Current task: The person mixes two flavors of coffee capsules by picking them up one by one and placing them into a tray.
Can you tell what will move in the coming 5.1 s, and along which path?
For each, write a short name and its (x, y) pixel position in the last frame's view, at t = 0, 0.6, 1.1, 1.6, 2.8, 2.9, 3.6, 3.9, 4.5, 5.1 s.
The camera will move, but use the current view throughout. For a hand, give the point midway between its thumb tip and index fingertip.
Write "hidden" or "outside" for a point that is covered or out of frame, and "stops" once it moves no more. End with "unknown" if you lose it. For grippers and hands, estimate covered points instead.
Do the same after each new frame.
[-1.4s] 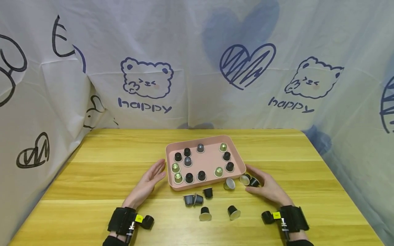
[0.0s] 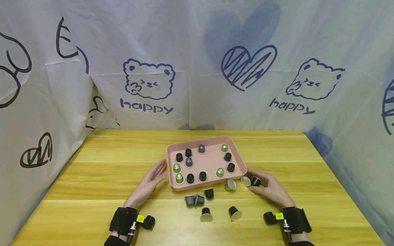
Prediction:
black coffee capsule: (255, 182) (257, 180) (259, 178) (261, 174) (265, 173) (265, 173) (260, 167) (250, 160) (229, 154) (219, 149)
right hand: (243, 175) (244, 175) (247, 172) (253, 167) (253, 167) (252, 167) (248, 163) (239, 159) (222, 156) (214, 148)

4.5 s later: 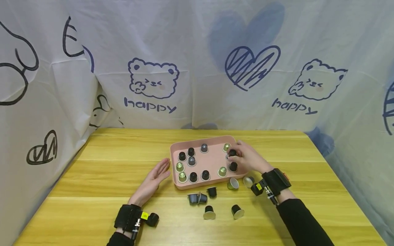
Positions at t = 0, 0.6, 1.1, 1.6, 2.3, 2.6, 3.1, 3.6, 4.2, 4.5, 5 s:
black coffee capsule: (232, 153) (222, 149) (216, 146) stops
right hand: (225, 155) (217, 147) (220, 143) (241, 158) (247, 160) stops

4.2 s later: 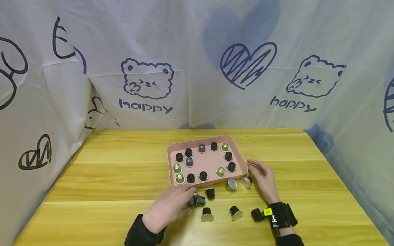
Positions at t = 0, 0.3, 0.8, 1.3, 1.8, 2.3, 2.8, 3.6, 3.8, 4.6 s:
blue-gray coffee capsule: (191, 201) (191, 201) (192, 202) (192, 203) (194, 203) (191, 204) (188, 206) (190, 195) (191, 189) (196, 162)
left hand: (191, 197) (189, 198) (189, 200) (191, 200) (192, 200) (187, 201) (188, 201) (195, 193) (195, 186) (199, 162)

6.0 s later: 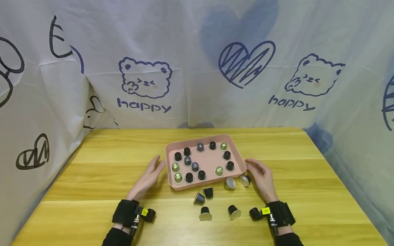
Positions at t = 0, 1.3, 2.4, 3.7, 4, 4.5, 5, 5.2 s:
gray coffee capsule: (246, 181) (246, 181) (246, 181) (246, 179) (247, 178) (249, 176) (253, 171) (255, 168)
right hand: (243, 160) (240, 164) (235, 169) (238, 169) (238, 169) (240, 168) (242, 164) (246, 161)

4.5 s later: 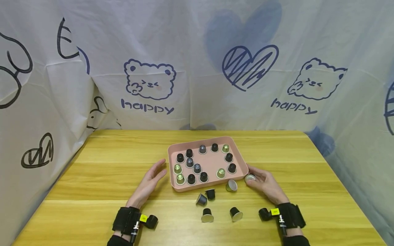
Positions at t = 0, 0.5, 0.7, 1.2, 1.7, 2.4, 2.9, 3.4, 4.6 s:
gray coffee capsule: (251, 178) (255, 173) (257, 170) (261, 168) (263, 169) (241, 161) (227, 155) (220, 160) (220, 163)
right hand: (242, 170) (244, 166) (248, 163) (254, 162) (256, 162) (239, 152) (220, 156) (215, 161) (242, 156)

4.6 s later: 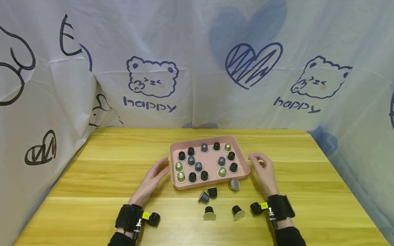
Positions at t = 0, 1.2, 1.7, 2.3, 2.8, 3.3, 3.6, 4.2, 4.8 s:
blue-gray coffee capsule: (204, 197) (204, 197) (204, 197) (204, 198) (197, 200) (196, 201) (195, 202) (196, 201) (203, 183)
left hand: (168, 161) (187, 161) (206, 190) (203, 197) (198, 198) (196, 196) (196, 197) (200, 200) (206, 182)

